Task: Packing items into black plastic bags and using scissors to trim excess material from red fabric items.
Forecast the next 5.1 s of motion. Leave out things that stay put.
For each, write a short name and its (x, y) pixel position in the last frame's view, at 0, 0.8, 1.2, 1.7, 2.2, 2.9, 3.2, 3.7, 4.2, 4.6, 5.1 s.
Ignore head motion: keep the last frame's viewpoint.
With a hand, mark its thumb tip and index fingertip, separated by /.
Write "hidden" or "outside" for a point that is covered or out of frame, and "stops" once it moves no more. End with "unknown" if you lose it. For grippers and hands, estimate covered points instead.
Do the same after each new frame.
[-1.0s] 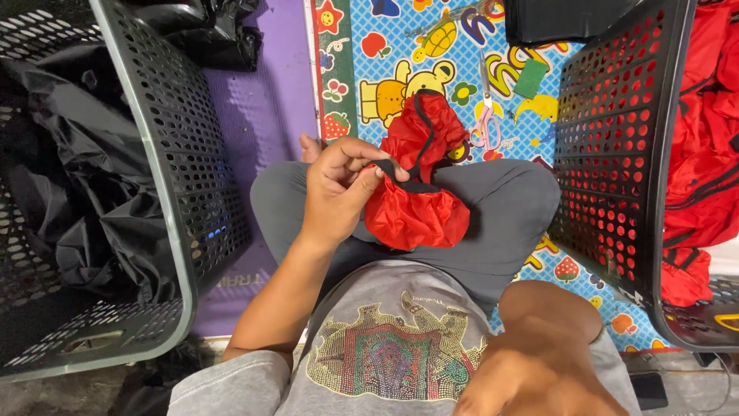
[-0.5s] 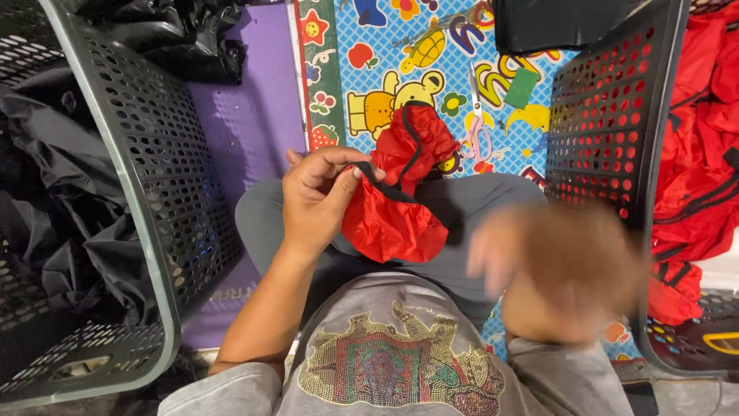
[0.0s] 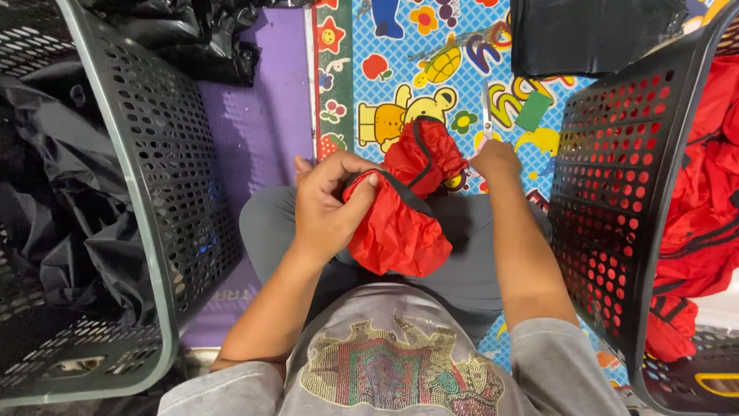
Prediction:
red fabric item with black trim: (403, 207) (389, 218) (395, 231) (390, 230) (387, 230) (385, 222) (384, 224) (383, 227) stops
pink-handled scissors: (487, 127) (491, 116) (428, 151) (438, 143) (428, 145) (446, 164) (426, 214) (421, 226) (415, 233) stops
left hand: (375, 180)/(381, 177) (373, 195)/(369, 197) (392, 214)/(391, 215) (396, 214)/(390, 191) (384, 202)/(378, 188) (368, 194)/(359, 184) (371, 197)/(363, 188) (373, 202)/(364, 194) (374, 204)/(363, 196) stops
right hand: (475, 162)/(487, 159) (481, 161)/(489, 148) (405, 214)/(428, 192) (397, 202)/(419, 191) (386, 210)/(411, 198) (423, 240)/(432, 204) (439, 281)/(431, 250) (446, 297)/(431, 262) (445, 296)/(434, 269) stops

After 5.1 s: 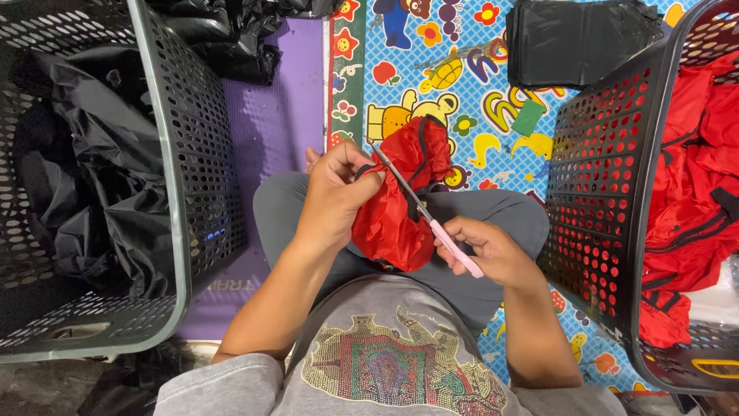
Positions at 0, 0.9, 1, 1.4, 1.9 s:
pink-handled scissors: (425, 214) (435, 202) (435, 203) (485, 128) (493, 135)
right hand: (452, 271)/(442, 251) (455, 267)/(442, 243) (454, 266)/(443, 242) (481, 175)/(482, 164) (493, 161)/(501, 156)

